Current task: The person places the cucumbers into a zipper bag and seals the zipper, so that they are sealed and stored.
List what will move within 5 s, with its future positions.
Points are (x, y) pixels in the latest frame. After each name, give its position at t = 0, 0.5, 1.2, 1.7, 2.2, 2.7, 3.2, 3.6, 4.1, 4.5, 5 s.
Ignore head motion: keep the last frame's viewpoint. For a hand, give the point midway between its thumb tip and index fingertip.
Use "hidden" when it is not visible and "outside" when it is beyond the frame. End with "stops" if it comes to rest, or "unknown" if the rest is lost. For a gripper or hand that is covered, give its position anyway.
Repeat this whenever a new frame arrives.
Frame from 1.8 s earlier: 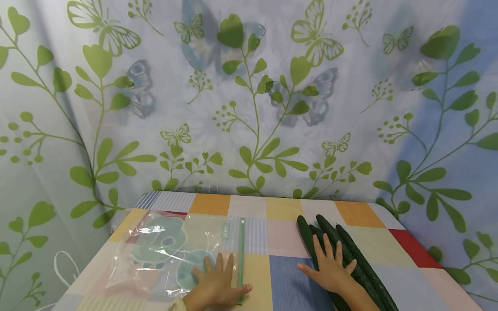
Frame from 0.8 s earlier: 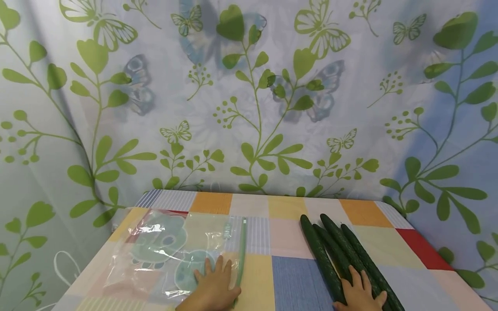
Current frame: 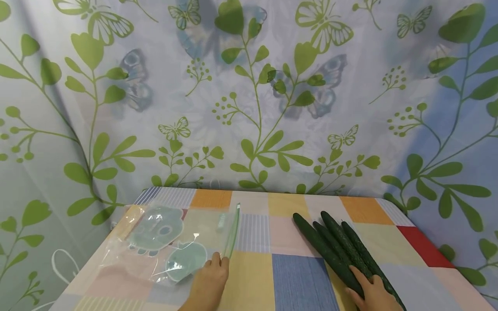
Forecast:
clear zipper bag with green seal: (171, 246) (163, 243) (172, 242) (172, 241) (179, 241) (182, 239) (185, 237) (184, 237) (186, 237) (185, 237) (180, 237)
dark green cucumber: (328, 253) (331, 253) (334, 247) (295, 251) (267, 245) (237, 230) (224, 218) (221, 221) (223, 225) (222, 225) (217, 225)
left hand: (223, 268) (206, 258) (214, 270) (213, 265) (218, 265) (225, 262) (231, 265) stops
right hand: (352, 283) (359, 284) (365, 268) (338, 262) (305, 249) (268, 236) (253, 224) (251, 229) (262, 241) (262, 243) (256, 238)

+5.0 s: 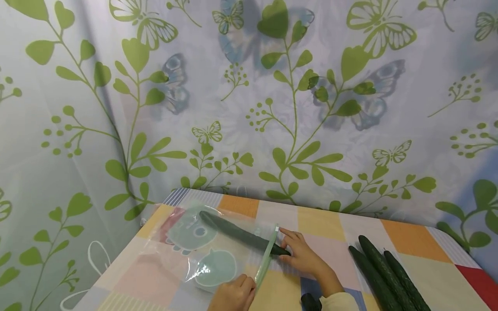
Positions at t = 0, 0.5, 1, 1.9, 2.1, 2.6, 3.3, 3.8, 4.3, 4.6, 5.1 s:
clear zipper bag with green seal: (207, 248) (203, 247) (200, 248) (193, 256) (201, 254) stops
dark green cucumber: (243, 236) (238, 235) (232, 229) (218, 231) (225, 224) (226, 232) (222, 235) (217, 234) stops
right hand: (284, 256) (279, 255) (273, 252) (265, 245) (267, 237) (274, 243) (274, 246) (273, 245) (279, 250) (303, 264) (390, 310)

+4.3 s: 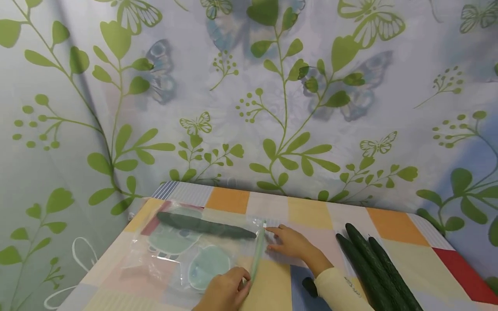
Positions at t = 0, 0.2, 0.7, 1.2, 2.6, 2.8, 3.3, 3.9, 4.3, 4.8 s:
dark green cucumber: (362, 270) (362, 270) (362, 270) hidden (344, 250) (337, 254) (304, 260) (245, 244) (216, 233) (212, 241)
right hand: (269, 240) (293, 253) (374, 292) unknown

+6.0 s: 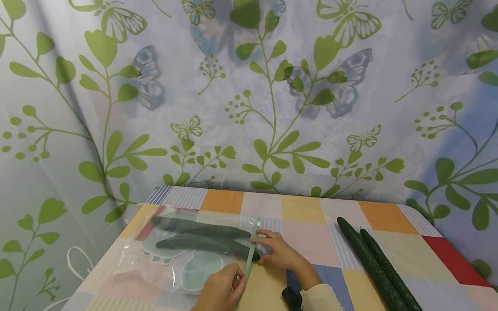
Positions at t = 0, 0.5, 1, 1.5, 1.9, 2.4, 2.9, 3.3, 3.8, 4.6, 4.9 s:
dark green cucumber: (207, 244) (202, 242) (198, 241) stops
right hand: (258, 251) (255, 247) (258, 240) (269, 243) (286, 247) (314, 256) (347, 265) (384, 282) (388, 298) (398, 292) (403, 283)

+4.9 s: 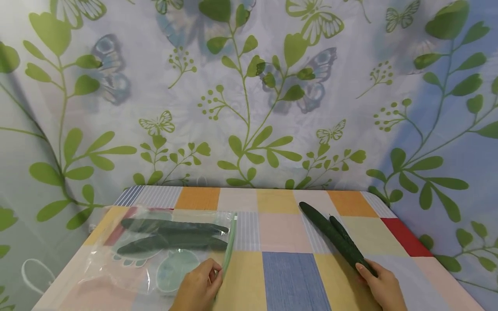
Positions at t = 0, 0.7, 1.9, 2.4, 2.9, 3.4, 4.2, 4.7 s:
dark green cucumber: (337, 239) (308, 249) (258, 258) (226, 255) (198, 250) (183, 249) (181, 250) (183, 254)
right hand: (365, 261) (348, 263) (301, 263) (272, 258) (247, 253) (232, 249) (228, 259) (248, 263)

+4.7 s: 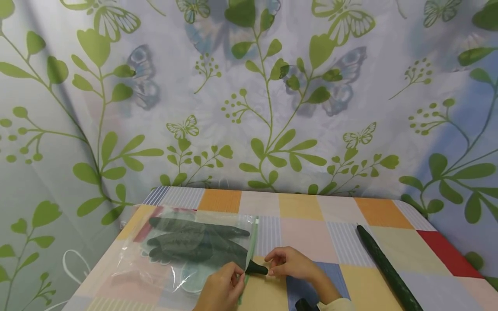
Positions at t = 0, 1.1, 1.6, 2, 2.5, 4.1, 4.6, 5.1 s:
dark green cucumber: (205, 256) (196, 251) (190, 250) (189, 251) stops
slim dark green cucumber: (386, 267) (386, 267) (386, 267) (386, 267) (386, 267) hidden (384, 257) (355, 255)
right hand: (269, 269) (257, 264) (252, 266) (254, 268) (282, 269) unknown

